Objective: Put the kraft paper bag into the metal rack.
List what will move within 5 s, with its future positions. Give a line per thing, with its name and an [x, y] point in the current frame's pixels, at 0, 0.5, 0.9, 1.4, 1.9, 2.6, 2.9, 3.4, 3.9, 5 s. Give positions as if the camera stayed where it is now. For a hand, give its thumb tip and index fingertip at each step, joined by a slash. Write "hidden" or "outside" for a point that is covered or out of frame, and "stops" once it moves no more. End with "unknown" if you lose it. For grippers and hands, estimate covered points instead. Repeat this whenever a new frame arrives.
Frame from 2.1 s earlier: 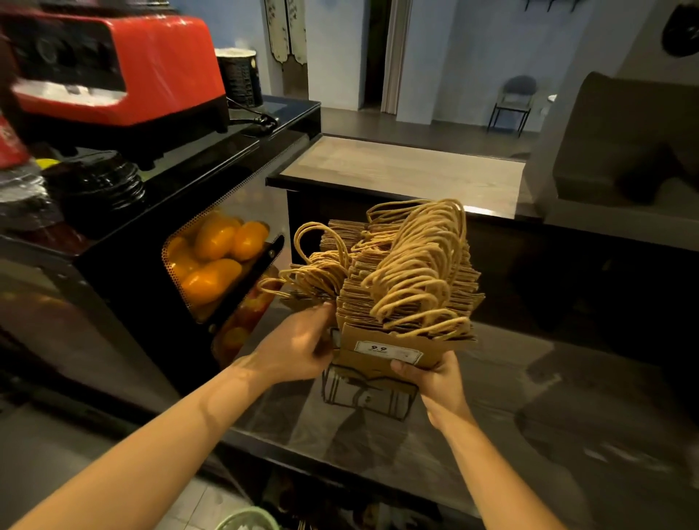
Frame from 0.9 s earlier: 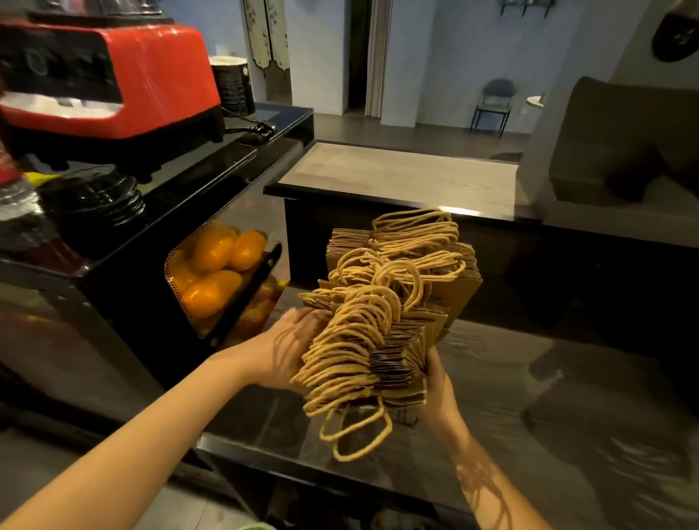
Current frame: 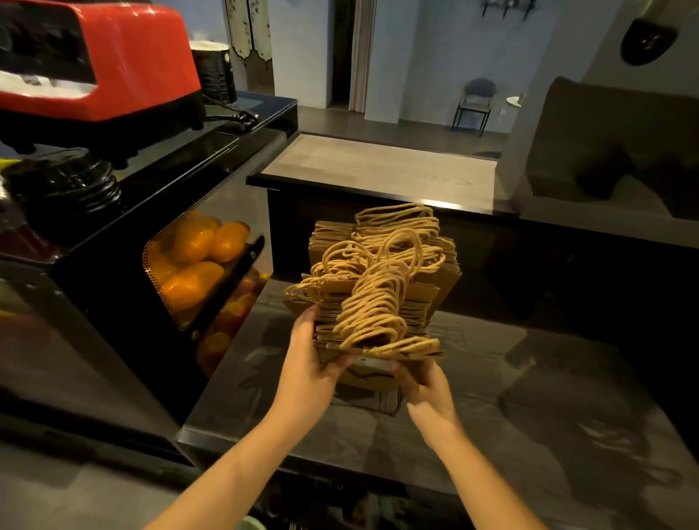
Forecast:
thick stack of small kraft paper bags: [375, 333] [376, 342] [364, 336] [371, 342] [369, 339] [368, 337] [366, 333] [364, 333] [365, 334] [358, 352]
left hand: [355, 353]/[329, 299] [358, 361]/[336, 307] [339, 355]/[330, 309] [352, 357]/[343, 305] [351, 341]/[347, 290] [347, 344]/[340, 284] [355, 335]/[342, 277] [347, 334]/[341, 288] [348, 339]/[339, 292] [337, 361]/[333, 361]
right hand: [390, 367]/[392, 346] [388, 363]/[388, 354] [375, 384]/[374, 350] [370, 380]/[370, 352] [367, 385]/[367, 353] [367, 378]/[369, 348] [365, 371]/[365, 344] [366, 369]/[368, 344] [364, 370]/[371, 346] [380, 377]/[382, 364]

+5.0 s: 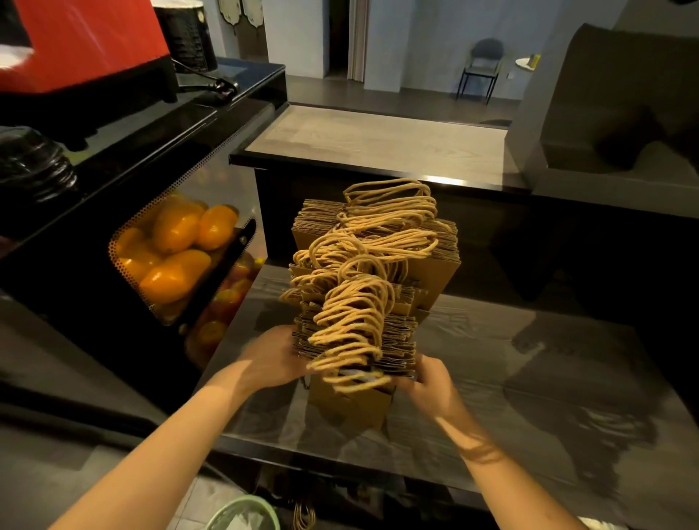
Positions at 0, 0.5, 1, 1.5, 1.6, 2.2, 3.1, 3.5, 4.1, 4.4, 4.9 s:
thick stack of small kraft paper bags: [355, 344] [353, 344] [349, 358] [351, 341] [351, 344] [348, 358] [351, 370] stops
stack of large kraft paper bags: [379, 238] [379, 238] [379, 238] [379, 238] [379, 238] [379, 238] [379, 238] [379, 238] [376, 235] [382, 220] [380, 234]
thin stack of small kraft paper bags: [355, 287] [355, 287] [355, 287] [358, 291] [359, 292] [366, 302] [372, 308] [367, 305] stops
left hand: [333, 355]/[328, 356] [333, 374]/[330, 354] [340, 370]/[311, 340] [334, 368]/[283, 268] [336, 366]/[287, 266] [298, 293]/[309, 271] [324, 290]/[318, 260] [316, 275]/[323, 268] [327, 224]/[331, 188] [339, 200]/[334, 169] [335, 229]/[324, 212]
right hand: [379, 370]/[382, 355] [371, 398]/[387, 360] [381, 374]/[388, 358] [390, 386]/[421, 296] [394, 362]/[419, 291] [430, 303]/[416, 292] [411, 310]/[416, 292] [418, 310]/[407, 298] [417, 241]/[431, 210] [425, 224]/[440, 200] [412, 243]/[430, 234]

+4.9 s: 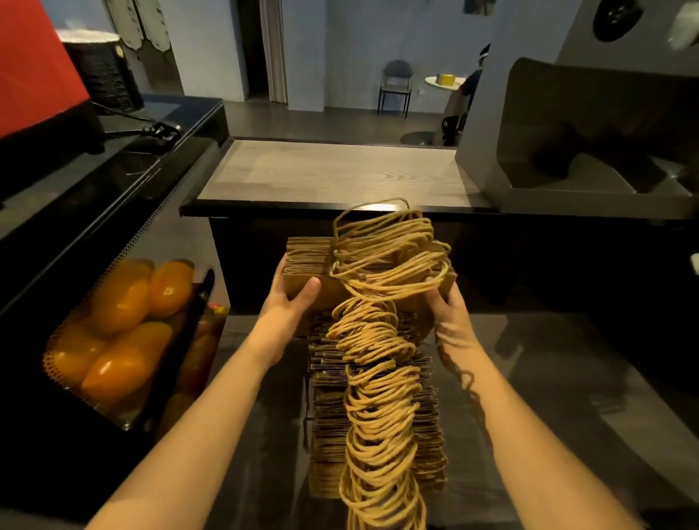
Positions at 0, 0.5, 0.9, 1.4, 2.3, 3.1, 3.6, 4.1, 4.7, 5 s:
thick stack of small kraft paper bags: [378, 435] [378, 435] [378, 435] [378, 435] [378, 435] [378, 435] [378, 435] [378, 435] [380, 458] [382, 463]
stack of large kraft paper bags: [368, 273] [375, 275] [378, 284] [383, 286] [377, 274] [373, 273] [372, 273] [372, 286] [371, 299] [371, 299]
thin stack of small kraft paper bags: [368, 350] [368, 350] [368, 350] [368, 350] [368, 350] [368, 350] [368, 350] [368, 350] [375, 363] [372, 366]
left hand: [329, 280]/[301, 256] [318, 309]/[310, 292] [300, 352]/[299, 310] [311, 345]/[309, 313] [303, 357]/[307, 317] [316, 363]/[306, 336] [322, 367]/[311, 346] [317, 370]/[294, 336] [303, 385]/[296, 344] [314, 383]/[307, 343]
right hand: [413, 283]/[416, 264] [408, 309]/[409, 296] [395, 352]/[400, 320] [408, 329]/[412, 303] [411, 343]/[407, 319] unknown

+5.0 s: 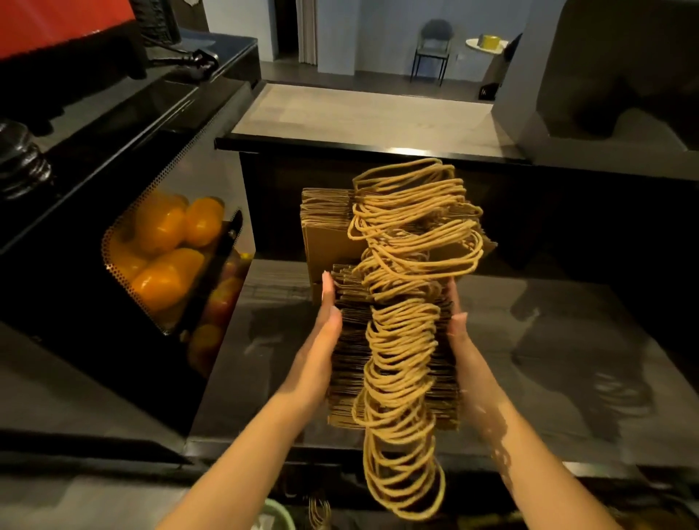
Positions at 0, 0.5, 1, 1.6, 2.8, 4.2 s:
thick stack of small kraft paper bags: [394, 372] [388, 375] [388, 377] [388, 384] stops
left hand: [336, 296]/[330, 268] [358, 299]/[359, 271] [339, 281]/[357, 266] [316, 289]/[337, 275] [335, 286]/[349, 270] [332, 270]/[348, 255]
right hand: [445, 309]/[439, 274] [424, 304]/[428, 276] [445, 283]/[425, 270] [459, 304]/[425, 285] [464, 313]/[429, 285] [449, 281]/[418, 275]

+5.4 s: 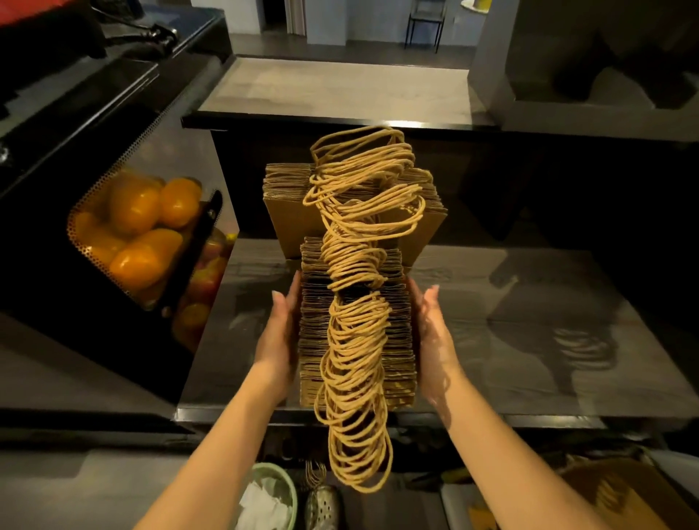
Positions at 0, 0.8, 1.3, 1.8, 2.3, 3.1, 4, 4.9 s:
thick stack of small kraft paper bags: [356, 350] [356, 346] [359, 348] [359, 350] [360, 349] [361, 349] [358, 339] [354, 310]
thin stack of small kraft paper bags: [352, 266] [353, 264] [356, 263] [355, 266] [356, 261] [357, 255] [357, 250] [353, 245]
left hand: [276, 288]/[305, 274] [272, 269]/[288, 264] [290, 256]/[303, 242] [296, 253]/[308, 237] [314, 234]/[313, 234] [330, 245]/[309, 226] [323, 264]/[314, 251] [300, 275]/[324, 268]
right hand: [425, 284]/[393, 274] [432, 277]/[409, 266] [416, 256]/[392, 247] [415, 249]/[391, 251] [398, 247]/[387, 256] [383, 241]/[380, 248] [395, 265]/[386, 267] [426, 271]/[399, 262]

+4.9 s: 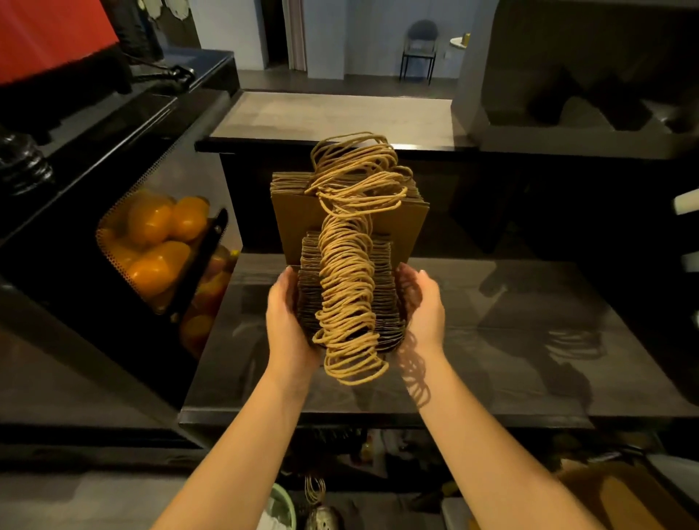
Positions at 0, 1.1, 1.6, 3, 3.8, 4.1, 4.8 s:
thick stack of small kraft paper bags: [349, 311] [351, 285] [348, 289] [353, 323] [351, 333] [351, 332] [356, 338]
thin stack of small kraft paper bags: [347, 251] [346, 233] [344, 238] [349, 254] stops
left hand: [300, 278]/[321, 271] [299, 242]/[305, 236] [296, 245]/[315, 241] [297, 246]/[317, 236] [281, 254]/[303, 246] [300, 265]/[311, 255] [286, 290]/[311, 284]
right hand: [414, 274]/[390, 268] [383, 245]/[383, 237] [381, 247]/[381, 239] [398, 240]/[382, 243] [411, 253]/[387, 249] [398, 266]/[378, 256] [412, 287]/[380, 289]

